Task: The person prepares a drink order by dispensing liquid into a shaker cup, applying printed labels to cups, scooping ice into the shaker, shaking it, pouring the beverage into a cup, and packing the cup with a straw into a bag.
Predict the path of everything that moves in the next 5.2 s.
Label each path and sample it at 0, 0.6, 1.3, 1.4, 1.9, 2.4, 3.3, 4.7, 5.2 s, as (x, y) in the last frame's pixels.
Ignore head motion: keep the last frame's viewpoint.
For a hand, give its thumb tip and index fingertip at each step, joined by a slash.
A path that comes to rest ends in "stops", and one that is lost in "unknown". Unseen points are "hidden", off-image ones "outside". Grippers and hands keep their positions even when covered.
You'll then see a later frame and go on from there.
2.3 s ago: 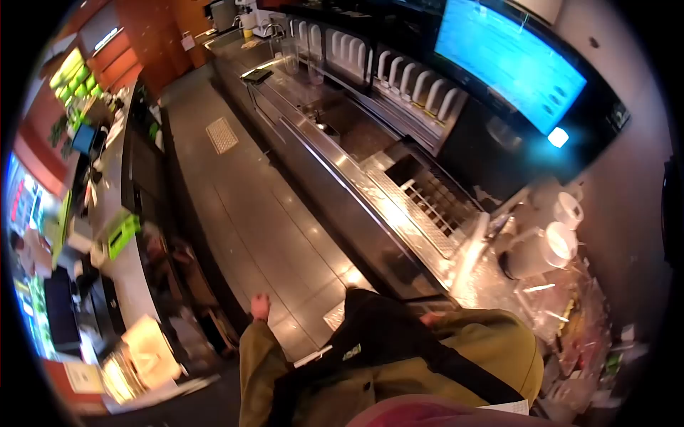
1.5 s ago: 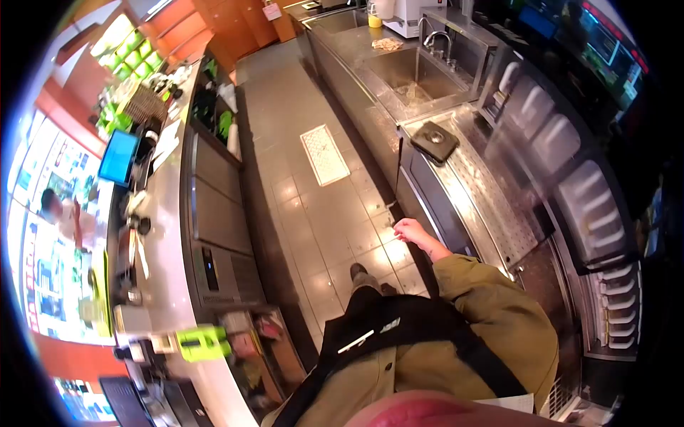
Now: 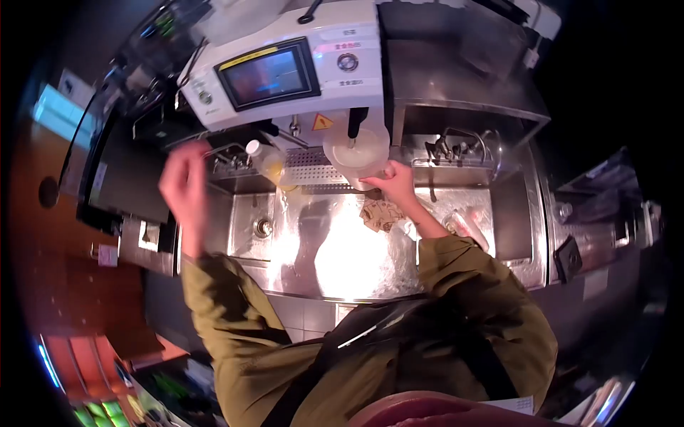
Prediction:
translucent plastic pitcher: (356, 151) (442, 157) (488, 222) (483, 226) (525, 224) (542, 198) (457, 79) (431, 47) (431, 47)
white cleaning cloth: (237, 17) (284, 126) (323, 209) (335, 185) (365, 162) (411, 164) (341, 214) hidden hidden
steam wand with black grip: (356, 126) (356, 126) (356, 126) (356, 126) (356, 126) (380, 136) hidden (368, 130) (368, 130)
left hand: (201, 154)/(206, 148) (196, 38)/(198, 23) (308, 210)/(314, 200) (323, 188)/(327, 176) (353, 156)/(358, 147) (411, 155)/(403, 155) (330, 220)/(334, 209) (134, 22)/(119, 18) (253, 66)/(248, 38)
right hand: (363, 180)/(389, 179) (419, 202)/(442, 204) (481, 245)/(499, 240) (485, 245)/(496, 236) (510, 225)/(511, 222) (544, 229)/(556, 223) (461, 77)/(470, 75) (265, 190)/(242, 137) (258, 183)/(238, 130)

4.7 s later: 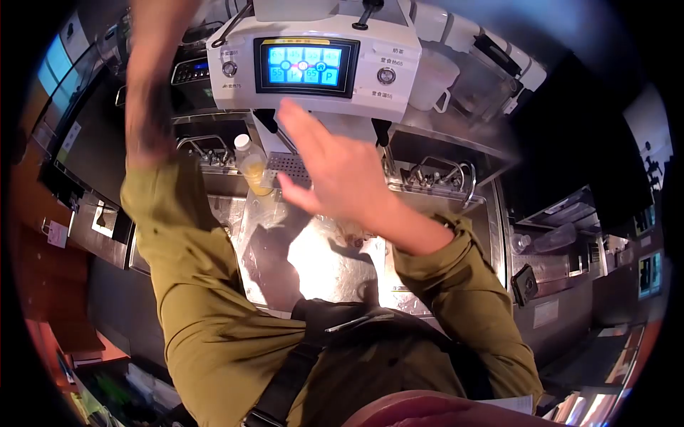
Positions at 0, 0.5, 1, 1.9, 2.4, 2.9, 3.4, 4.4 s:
tall clear shaker cup: (555, 238) (555, 238) (555, 238) (555, 238) (555, 238) hidden hidden (621, 289)
left hand: outside (311, 51)/(315, 23) (318, 39)/(303, 28) (323, 41)/(305, 31) (307, 49)/(305, 22) (376, 166)/(382, 151) (554, 271)/(559, 255) (616, 292)/(620, 280)
right hand: (291, 176)/(290, 112) (291, 165)/(295, 103) (338, 315)/(336, 297) (372, 208)/(380, 181) (363, 160)/(393, 129) (381, 226)/(384, 216) (495, 339)/(494, 337) (546, 343)/(543, 347)

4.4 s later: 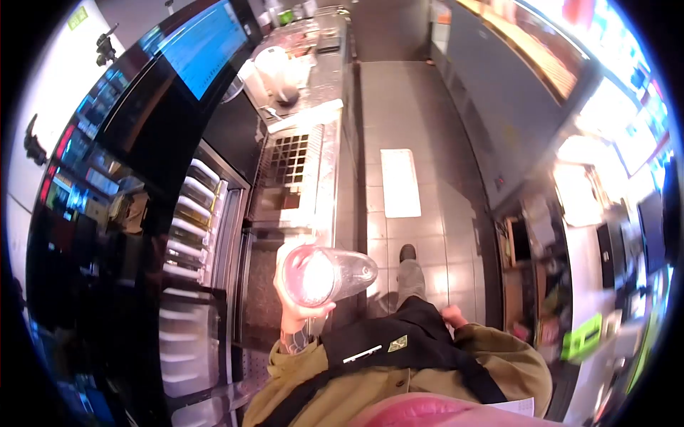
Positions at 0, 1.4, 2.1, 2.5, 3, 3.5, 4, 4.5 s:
tall clear shaker cup: (326, 275) (251, 93) (251, 95) (252, 96) (251, 97) (252, 96) (252, 98) (253, 107)
left hand: (333, 304)/(300, 243) (248, 89)/(233, 91) (247, 93)/(232, 92) (247, 93)/(234, 92) (248, 92)/(234, 90) (250, 90)/(232, 89) (250, 91)/(233, 90) (253, 99)/(235, 100)
right hand: (439, 317)/(443, 317) (251, 32)/(243, 15) (283, 73)/(274, 69) (341, 134)/(336, 130) stops

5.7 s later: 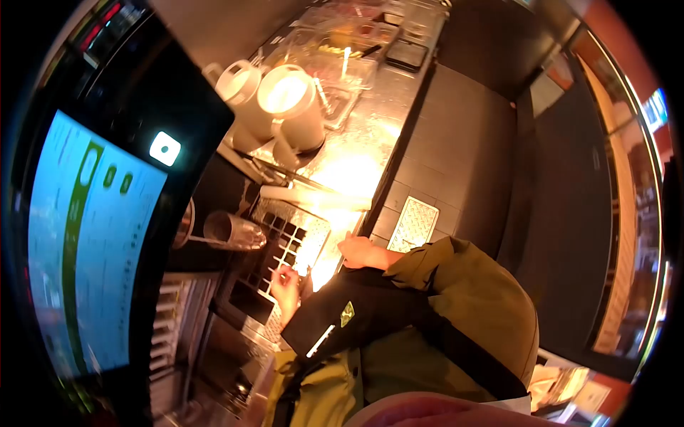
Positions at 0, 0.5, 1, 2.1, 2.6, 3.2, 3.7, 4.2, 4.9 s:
printed label sticker: hidden hidden hidden hidden (450, 3) outside outside outside outside
left hand: (295, 271)/(289, 267) (416, 228)/(414, 227) (415, 166)/(408, 170) (452, 9)/(449, 10) (453, 8)/(451, 8) (453, 2)/(452, 3) (452, 1)/(452, 2) (457, 7)/(457, 8) outside
right hand: (347, 264)/(346, 250) (402, 235)/(402, 233) (492, 163)/(492, 161) (467, 7)/(467, 7) (454, 1)/(452, 0) outside outside outside outside

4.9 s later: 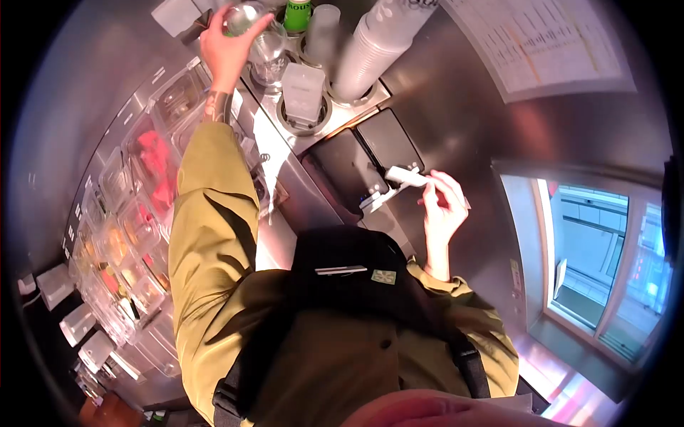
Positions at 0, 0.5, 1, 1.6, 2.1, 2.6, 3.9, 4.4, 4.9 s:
printed label sticker: (406, 176) (434, 233) (284, 185) (220, 195) (228, 197) (248, 176) (414, 229) (485, 295) (439, 347)
clear plastic cup: (248, 26) (257, 41) (194, 81) (170, 122) (182, 115) (137, 170) (274, 196) (457, 298) (412, 338)
clear plastic cup: hidden hidden (216, 87) (189, 123) (202, 121) (201, 100) hidden hidden hidden
left hand: (268, 21)/(230, 7) (277, 11)/(229, 9) (139, 62)/(161, 60) (146, 83)/(171, 82) (164, 68)/(185, 69) (103, 153)/(145, 96) (218, 204)/(254, 187) (434, 320)/(437, 258) (377, 339)/(404, 314)
right hand: (429, 184)/(431, 179) (449, 243)/(451, 241) (273, 165)/(274, 144) (211, 175)/(204, 123) (225, 174)/(218, 133) (238, 148)/(249, 92) (423, 229)/(418, 226) (500, 291)/(498, 287) (448, 340)/(452, 341)

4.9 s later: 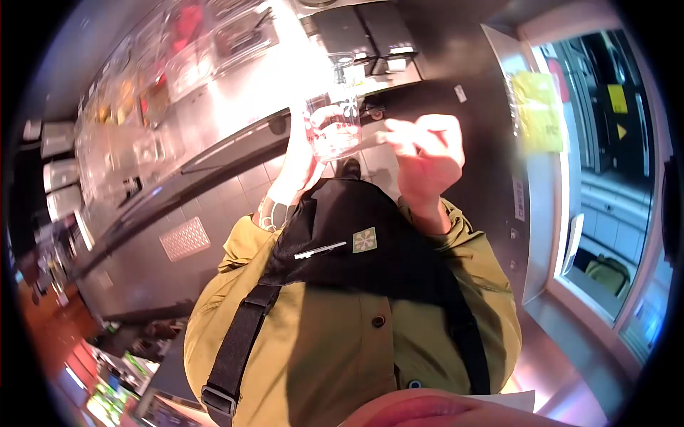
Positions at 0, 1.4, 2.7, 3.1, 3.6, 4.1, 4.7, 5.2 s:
tall clear shaker cup: hidden (48, 258) (56, 246) stops
clear plastic cup: (331, 109) (79, 303) (61, 270) (57, 254) (55, 253) hidden hidden hidden
metal ice scoop: hidden hidden (78, 242) (78, 242) (77, 239) (74, 224) (75, 221) (46, 241)
left hand: (287, 104)/(340, 109) (86, 298)/(88, 309) (63, 267)/(63, 269) (60, 253)/(59, 256) stops
right hand: (389, 131)/(393, 123) (80, 294)/(83, 292) (56, 257)/(52, 247) (57, 257)/(54, 248) (70, 241)/(72, 242) (69, 231)/(71, 232) (70, 228)/(72, 226) (45, 246)/(45, 246)

